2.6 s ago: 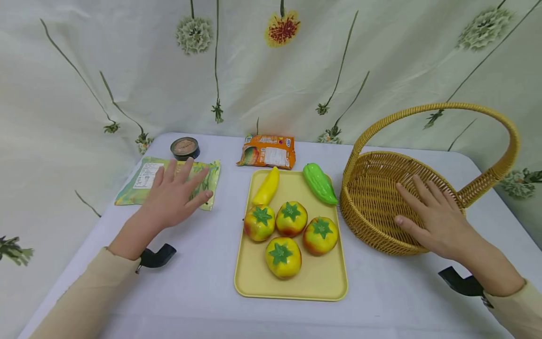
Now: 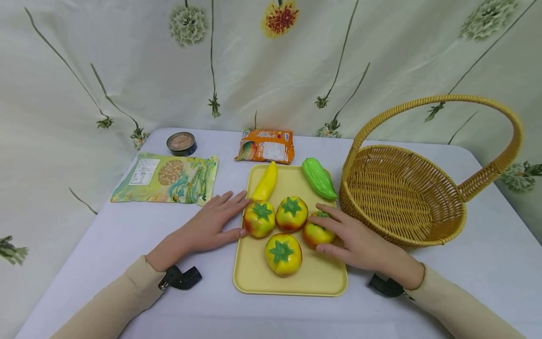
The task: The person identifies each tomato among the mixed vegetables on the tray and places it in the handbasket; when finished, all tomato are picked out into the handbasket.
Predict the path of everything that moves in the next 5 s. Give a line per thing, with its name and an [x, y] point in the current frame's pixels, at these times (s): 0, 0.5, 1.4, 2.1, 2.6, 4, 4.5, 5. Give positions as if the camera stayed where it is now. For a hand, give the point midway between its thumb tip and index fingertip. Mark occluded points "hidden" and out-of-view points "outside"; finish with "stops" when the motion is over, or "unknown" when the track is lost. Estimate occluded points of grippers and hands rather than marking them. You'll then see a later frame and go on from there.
yellow-red toy tomato: [319, 231] [319, 231] [319, 231] [320, 231] [321, 231] [357, 201] [367, 190] [371, 188]
right hand: [301, 233] [302, 233] [302, 234] [302, 237] [304, 236] [338, 205] [349, 190] [351, 186]

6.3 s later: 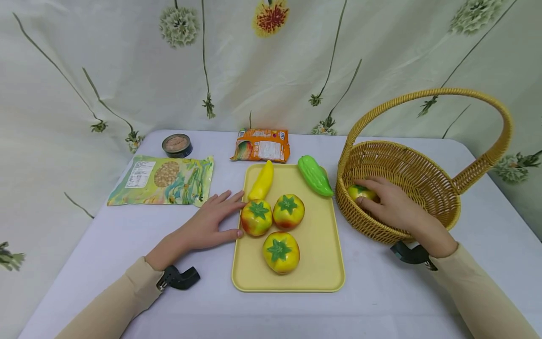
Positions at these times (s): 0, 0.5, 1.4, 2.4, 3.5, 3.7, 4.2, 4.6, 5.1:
right hand: [346, 189] [348, 192] [346, 192] [347, 191] [347, 188] [348, 185] [322, 202] [290, 213] [278, 204]

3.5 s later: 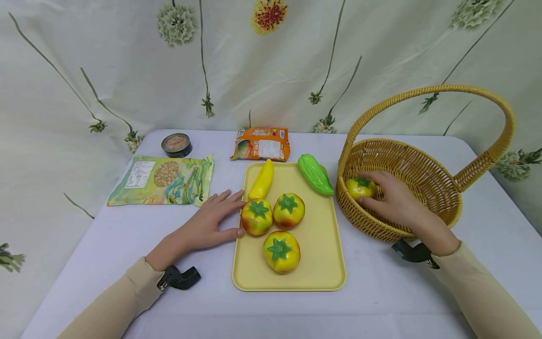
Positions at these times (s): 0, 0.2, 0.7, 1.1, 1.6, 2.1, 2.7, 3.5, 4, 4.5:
yellow-red toy tomato: [289, 210] [289, 210] [289, 210] [289, 210] [289, 210] [288, 211] [289, 212] [290, 207] [308, 199] [352, 188]
right hand: [348, 187] [348, 183] [322, 201] [290, 213] [278, 203] [277, 202] [278, 203] [281, 200] [300, 192] [343, 181]

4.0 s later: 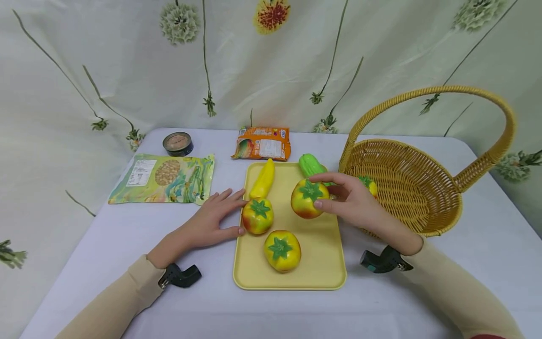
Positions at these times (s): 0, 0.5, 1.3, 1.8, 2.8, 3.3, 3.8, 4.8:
yellow-red toy tomato: [309, 199] [353, 188] [398, 181] [399, 183] [397, 187] [395, 189] stops
right hand: [301, 192] [344, 181] [389, 173] [390, 175] [388, 179] [388, 184] stops

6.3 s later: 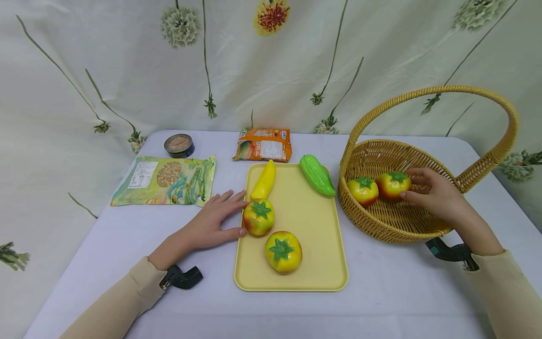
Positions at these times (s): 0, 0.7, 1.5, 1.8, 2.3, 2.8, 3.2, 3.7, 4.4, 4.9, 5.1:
right hand: [391, 183] [393, 178] [371, 182] [350, 186] [303, 208] [275, 232] [271, 245] [269, 254] stops

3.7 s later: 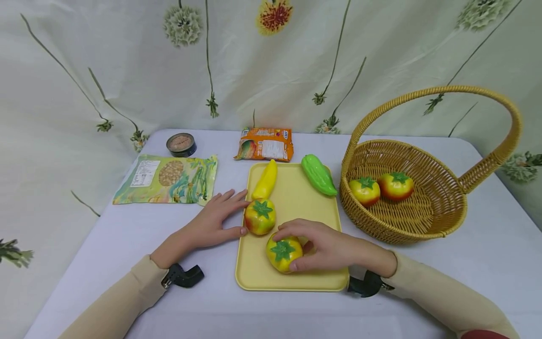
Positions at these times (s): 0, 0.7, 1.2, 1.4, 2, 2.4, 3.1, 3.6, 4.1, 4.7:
yellow-red toy tomato: [285, 252] [284, 252] [284, 252] [284, 252] [284, 252] [284, 251] [285, 252] [314, 234] [363, 216] [395, 210]
right hand: [270, 254] [269, 252] [269, 252] [269, 252] [269, 252] [269, 252] [271, 252] [303, 235] [353, 216] [387, 207]

